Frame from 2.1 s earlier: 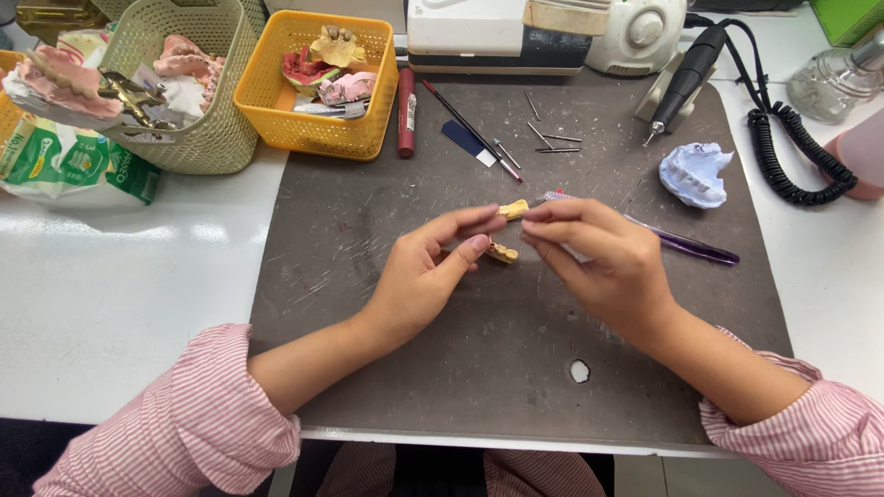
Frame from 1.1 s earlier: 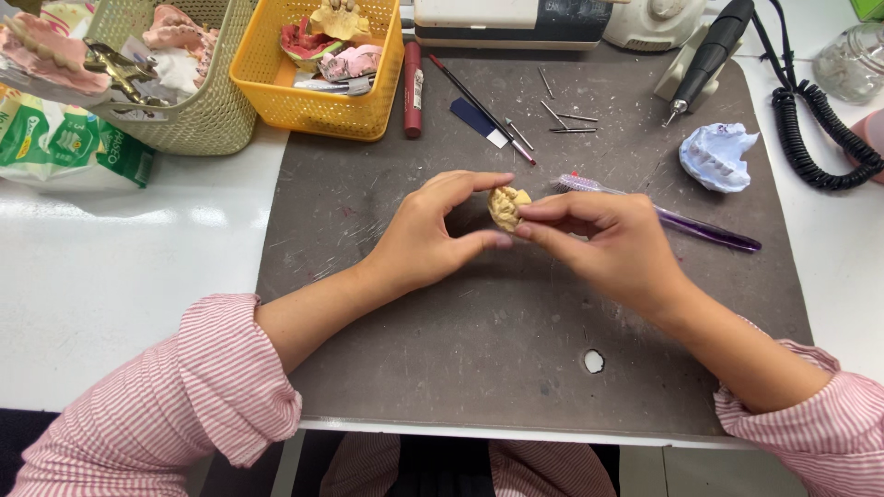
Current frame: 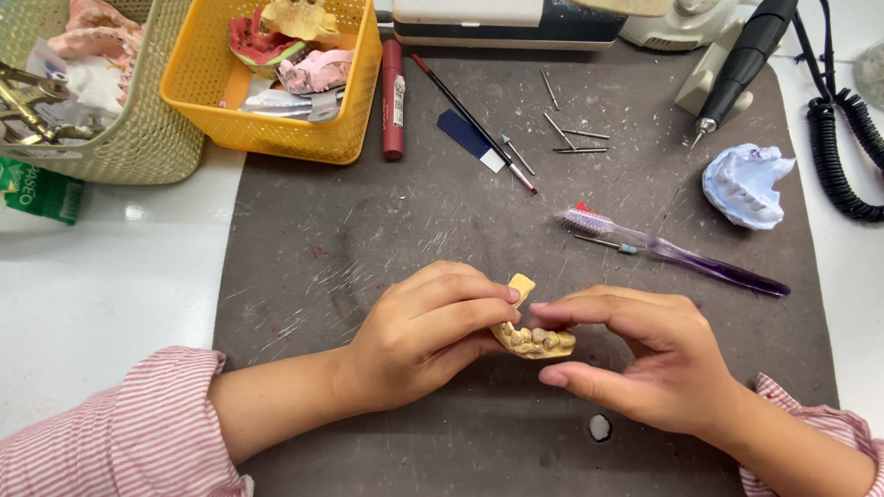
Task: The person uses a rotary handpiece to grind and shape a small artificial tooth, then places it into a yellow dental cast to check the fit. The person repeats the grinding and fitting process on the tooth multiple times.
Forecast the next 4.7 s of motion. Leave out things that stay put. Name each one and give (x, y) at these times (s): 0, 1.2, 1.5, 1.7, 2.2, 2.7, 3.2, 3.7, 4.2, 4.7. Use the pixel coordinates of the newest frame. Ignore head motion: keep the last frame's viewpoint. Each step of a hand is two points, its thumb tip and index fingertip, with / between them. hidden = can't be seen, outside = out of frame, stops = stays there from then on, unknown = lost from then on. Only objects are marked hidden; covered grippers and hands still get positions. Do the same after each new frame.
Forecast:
yellow dental cast: (526, 329) (520, 320) (524, 327) (526, 327) (533, 308) (531, 316) (528, 322) (527, 319) (526, 314) (527, 305)
small artificial tooth: (537, 334) hidden hidden hidden (549, 348) (542, 355) (543, 358) (542, 356) (540, 350) (534, 339)
left hand: (502, 350)/(509, 311) (505, 342)/(516, 313) (502, 343)/(525, 303) (504, 336)/(517, 294) (515, 367)/(526, 275) (503, 356)/(528, 287) (512, 372)/(527, 287) (510, 369)/(523, 283) (506, 360)/(522, 278) (499, 342)/(526, 270)
right hand: (549, 369)/(540, 315) (558, 355)/(550, 322) (559, 358)/(552, 322) (550, 365)/(549, 311) (561, 360)/(576, 328) (560, 367)/(572, 331) (556, 390)/(582, 348) (556, 387)/(581, 347) (553, 379)/(578, 341) (541, 355)/(557, 318)

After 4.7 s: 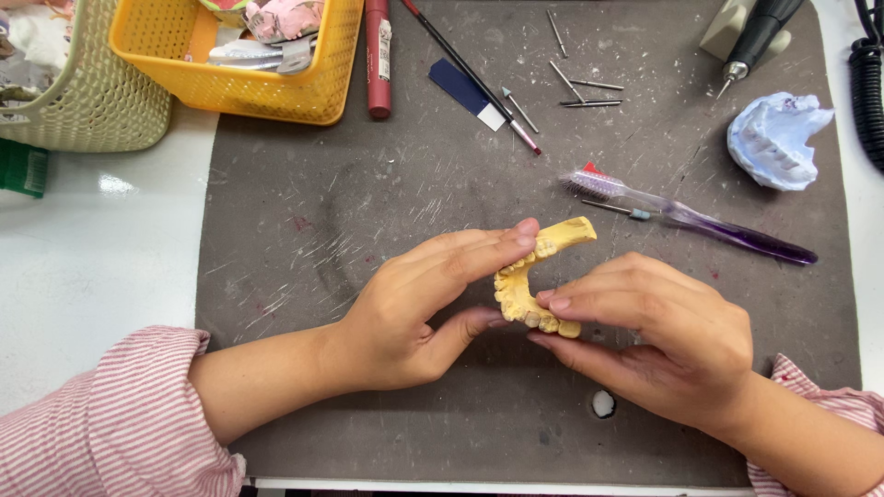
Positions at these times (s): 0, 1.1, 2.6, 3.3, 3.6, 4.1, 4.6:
yellow dental cast: (525, 280) (531, 284) (521, 300) stops
small artificial tooth: (532, 319) (499, 271) (507, 276) stops
left hand: (494, 321)/(525, 241) (490, 298)/(513, 220) (500, 291)/(496, 272) (502, 293)/(495, 271) (499, 298)/(487, 285) stops
right hand: (540, 335)/(558, 296) (555, 292)/(546, 233) (571, 254)/(552, 259) (595, 250)/(567, 265) (587, 254)/(563, 263) (579, 261)/(554, 264) (560, 273)/(540, 265)

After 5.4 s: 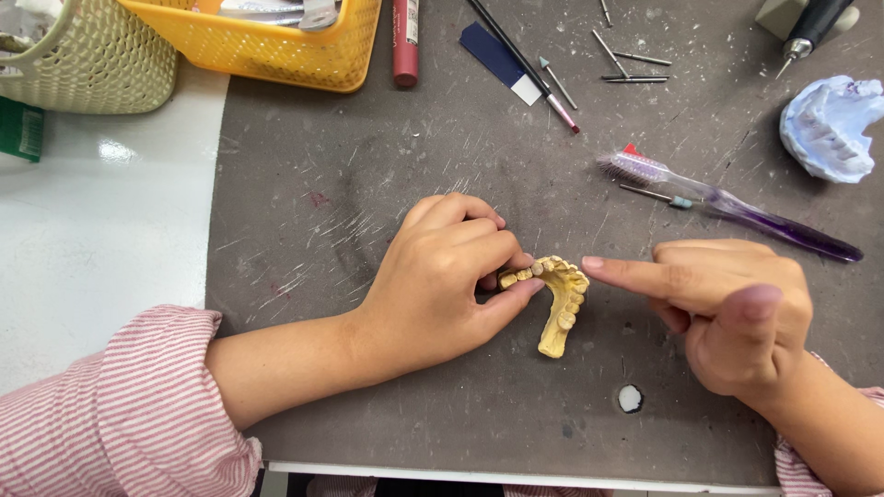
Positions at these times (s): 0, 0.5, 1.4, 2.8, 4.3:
small artificial tooth: (536, 269) (522, 294) stops
left hand: (533, 290)/(516, 275) (522, 331)/(492, 305) (459, 287)/(493, 288) (460, 286)/(503, 286) (463, 285)/(508, 283)
right hand: (743, 290)/(601, 262) (688, 278)/(619, 287) (664, 271)/(610, 285) (657, 279)/(606, 289) (650, 273)/(601, 289)

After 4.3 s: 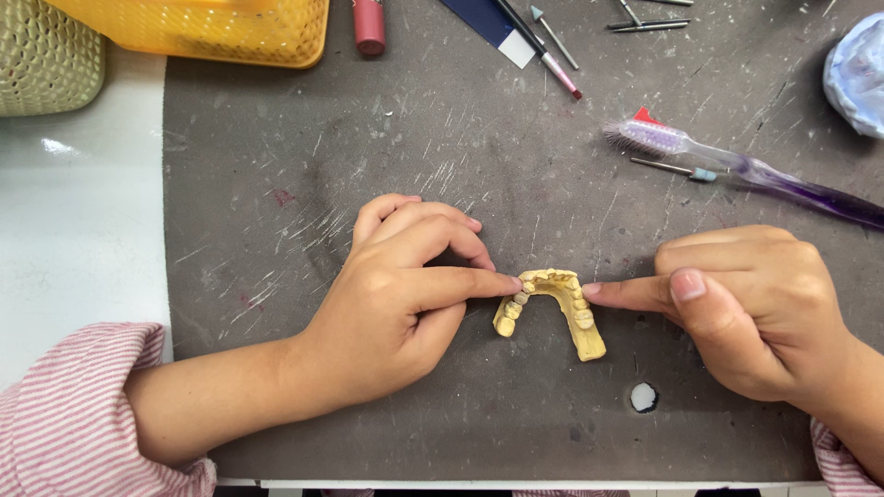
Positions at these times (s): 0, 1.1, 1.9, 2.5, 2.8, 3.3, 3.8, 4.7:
right hand: (674, 273)/(615, 288) (670, 274)/(613, 289) (671, 278)/(615, 290) (668, 279)/(617, 292) (670, 282)/(614, 291) (667, 276)/(612, 275) (590, 316)/(579, 259) (584, 321)/(577, 272)

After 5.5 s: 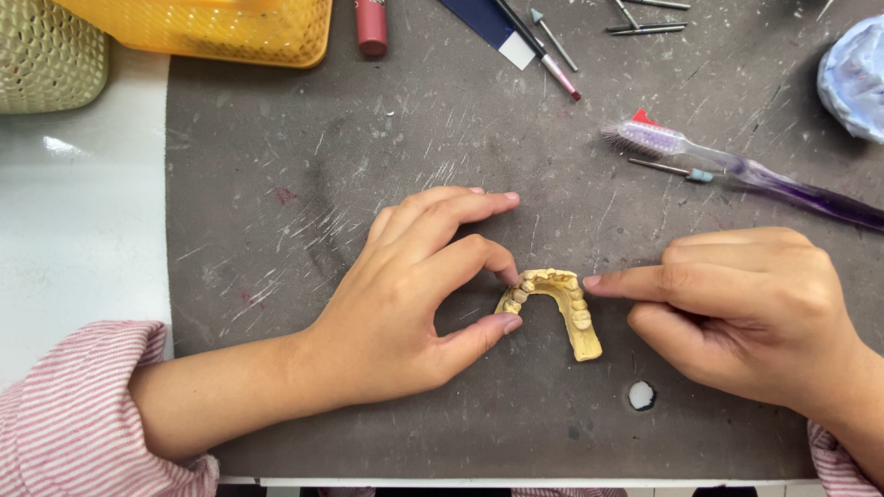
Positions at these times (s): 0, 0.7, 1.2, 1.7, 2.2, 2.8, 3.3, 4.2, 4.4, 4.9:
yellow dental cast: (551, 298) (549, 291) (561, 340) (434, 130) stops
small artificial tooth: (519, 295) (519, 297) hidden hidden hidden hidden hidden outside outside outside
left hand: (505, 329)/(501, 281) (505, 332)/(497, 293) (519, 368)/(503, 355) (505, 335)/(521, 275) (562, 358)/(589, 312) (533, 349)/(552, 326) (569, 352)/(580, 326) outside outside (541, 437)/(554, 407)
right hand: (636, 302)/(605, 282) (577, 329)/(555, 253) (556, 365)/(538, 333) (633, 342)/(639, 321) (629, 457)/(638, 451) outside unknown

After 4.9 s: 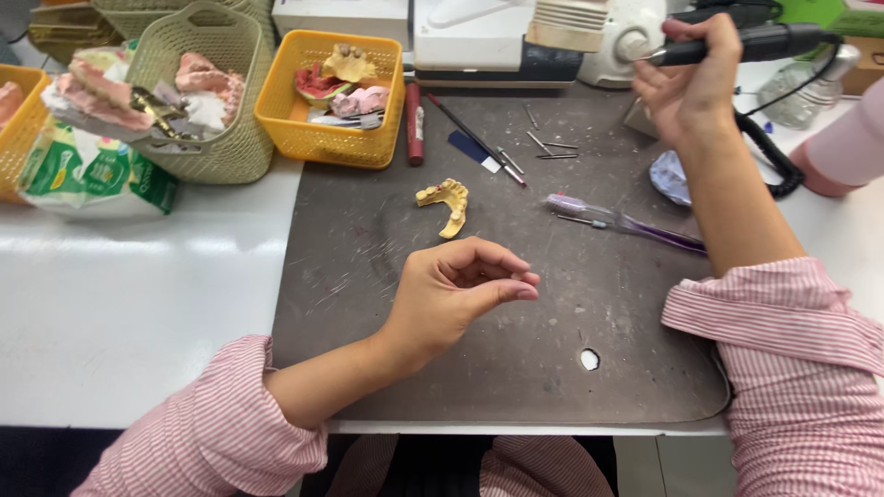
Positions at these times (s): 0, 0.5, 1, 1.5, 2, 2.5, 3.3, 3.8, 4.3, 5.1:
black rotary handpiece: (739, 44) (755, 230) (630, 414) (652, 400) (636, 399) stops
left hand: (516, 290)/(521, 274) (513, 340)/(504, 308) (531, 341)/(512, 312) (531, 340)/(515, 316) (528, 332)/(515, 311) (524, 330)/(512, 309) stops
right hand: outside (774, 200)/(735, 193) (625, 366)/(615, 351) (578, 355)/(592, 330) (554, 343)/(574, 317) (547, 336)/(566, 314) stops

